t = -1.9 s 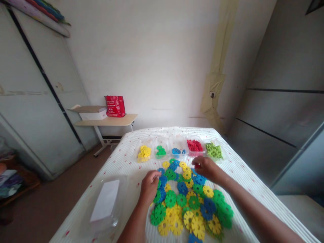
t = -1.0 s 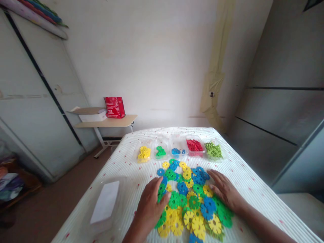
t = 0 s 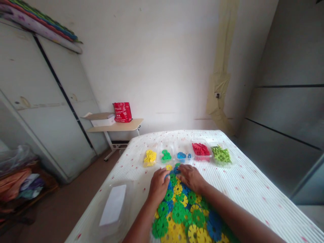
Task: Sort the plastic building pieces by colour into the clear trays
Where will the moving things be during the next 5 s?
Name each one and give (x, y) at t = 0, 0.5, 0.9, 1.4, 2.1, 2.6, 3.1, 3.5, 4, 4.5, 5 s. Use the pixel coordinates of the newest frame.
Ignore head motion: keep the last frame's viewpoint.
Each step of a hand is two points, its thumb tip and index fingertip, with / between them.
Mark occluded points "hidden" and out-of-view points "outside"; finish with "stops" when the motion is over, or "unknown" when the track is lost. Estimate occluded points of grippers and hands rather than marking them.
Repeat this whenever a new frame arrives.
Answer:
pile of mixed plastic discs: (185, 209) (181, 209) (181, 206) (192, 209) stops
green plastic disc: (178, 165) (178, 165) (176, 167) (177, 177) (179, 174) (199, 184) (200, 185) (171, 148) (171, 151) hidden hidden
left hand: (168, 176)/(170, 172) (168, 174)/(171, 170) (167, 173)/(170, 169) (168, 175)/(172, 171) (175, 174)/(179, 173) (196, 185)/(201, 183) (197, 185)/(201, 184) (170, 151)/(169, 146) (167, 187)/(166, 180) (168, 192)/(169, 181) (169, 191)/(170, 182)
right hand: (179, 177)/(177, 169) (176, 179)/(173, 174) (174, 176)/(174, 173) (195, 173)/(194, 175) (203, 174)/(202, 172) (209, 167)/(208, 165) (207, 168)/(207, 167) (207, 167)/(207, 167) (206, 169)/(205, 168) stops

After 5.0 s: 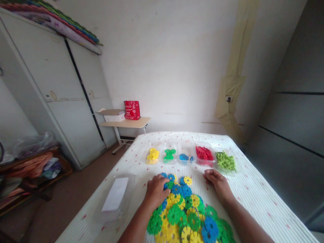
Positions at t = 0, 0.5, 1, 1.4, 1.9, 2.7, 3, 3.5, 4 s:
green plastic disc: (170, 184) (170, 184) (171, 184) (171, 185) (167, 156) hidden hidden hidden hidden
blue plastic disc: (171, 178) (171, 178) (171, 178) (171, 178) (171, 178) (171, 178) (170, 176) (167, 175) (183, 155)
left hand: (168, 191)/(169, 182) (170, 191)/(171, 179) (171, 190)/(172, 179) (171, 190)/(171, 181) (168, 159)/(168, 151) (167, 178)/(163, 172) (170, 180)/(168, 173) (164, 177)/(168, 170) (177, 154)/(177, 147)

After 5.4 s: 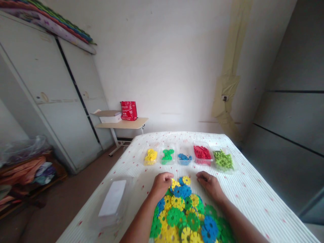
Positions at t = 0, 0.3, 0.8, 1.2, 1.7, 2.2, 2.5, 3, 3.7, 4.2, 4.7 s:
yellow plastic disc: (175, 184) (175, 183) (176, 189) (176, 182) (170, 176) (150, 151) hidden hidden hidden hidden hidden
left hand: (170, 181)/(174, 176) (172, 190)/(180, 179) (173, 195)/(182, 187) (173, 183)/(178, 186) (166, 178)/(167, 182) (147, 152)/(149, 149) (152, 165)/(155, 162) (152, 188)/(157, 182) (153, 188)/(158, 185) stops
right hand: (199, 179)/(197, 178) (199, 178)/(197, 178) (199, 178)/(197, 178) (199, 179)/(197, 178) (199, 179)/(197, 178) (199, 178)/(197, 178) (199, 179)/(197, 178) (197, 178)/(193, 175) (197, 187)/(195, 186) (199, 180)/(195, 177) (198, 190)/(194, 185)

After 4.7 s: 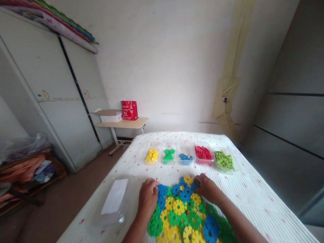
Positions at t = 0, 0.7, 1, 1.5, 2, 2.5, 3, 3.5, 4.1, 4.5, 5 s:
blue plastic disc: (195, 184) (190, 158) hidden hidden hidden hidden hidden hidden hidden hidden hidden
yellow plastic disc: (188, 180) (188, 180) (188, 180) (189, 179) (196, 194) (196, 201) (197, 201) (191, 195) (172, 172) hidden hidden
left hand: (154, 188)/(160, 185) (154, 187)/(160, 185) (160, 186)/(164, 182) (188, 181)/(190, 177) (194, 194)/(199, 189) (192, 202)/(198, 198) (193, 204)/(200, 197) (188, 197)/(193, 195) (174, 175)/(177, 173) unknown
right hand: (199, 189)/(195, 185) (195, 160)/(193, 160) (208, 183)/(205, 184) (207, 182)/(205, 183) (207, 182)/(204, 183) (207, 182)/(205, 183) (207, 182)/(205, 183) (207, 182)/(204, 183) (207, 182)/(205, 183) (207, 182)/(204, 184) (200, 187)/(198, 189)

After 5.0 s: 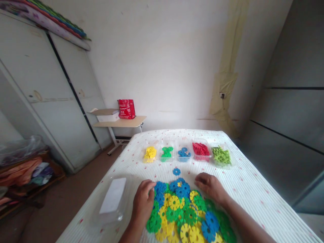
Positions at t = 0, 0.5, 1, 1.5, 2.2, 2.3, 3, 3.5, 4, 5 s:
yellow plastic disc: (194, 196) (197, 192) (200, 182) (201, 175) (195, 186) (193, 183) (180, 186) (180, 187) (181, 189) (166, 165)
right hand: (197, 183)/(196, 184) (199, 194)/(196, 189) (199, 179)/(201, 180) (199, 174)/(201, 176) (195, 182)/(194, 183) (193, 180)/(190, 179) (181, 192)/(178, 184) (182, 193)/(179, 185) (183, 196)/(181, 188) (164, 161)/(164, 159)

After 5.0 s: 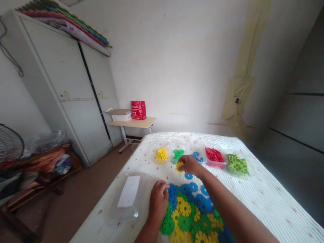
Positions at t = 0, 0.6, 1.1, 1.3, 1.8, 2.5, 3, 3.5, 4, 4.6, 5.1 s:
pile of mixed plastic discs: (192, 214) (192, 214) (192, 214) (192, 214) (192, 214) (192, 214) (192, 214) (201, 217) (204, 218) (199, 219) (196, 220)
green plastic disc: (215, 187) (215, 187) (215, 187) (215, 187) (215, 187) (215, 187) (215, 187) (215, 187) (216, 187) (199, 190) (190, 196)
blue plastic disc: hidden (173, 189) (178, 188) (186, 186) (187, 191) (197, 156) hidden hidden hidden hidden hidden
left hand: (165, 190)/(171, 188) (165, 191)/(171, 189) (181, 188)/(181, 182) (185, 189)/(187, 186) (183, 191)/(186, 189) (186, 162)/(188, 160) (166, 185)/(170, 183) (177, 185)/(179, 182) (180, 180)/(180, 177) (176, 179)/(177, 177) (176, 180)/(177, 177)
right hand: (178, 163)/(178, 162) (206, 166)/(205, 167) (225, 184)/(223, 185) (226, 184)/(223, 185) (225, 184)/(223, 185) (226, 184)/(223, 185) (225, 184)/(222, 186) (221, 184)/(220, 186) (218, 191)/(217, 185) (201, 193)/(195, 191) (193, 200)/(191, 195)

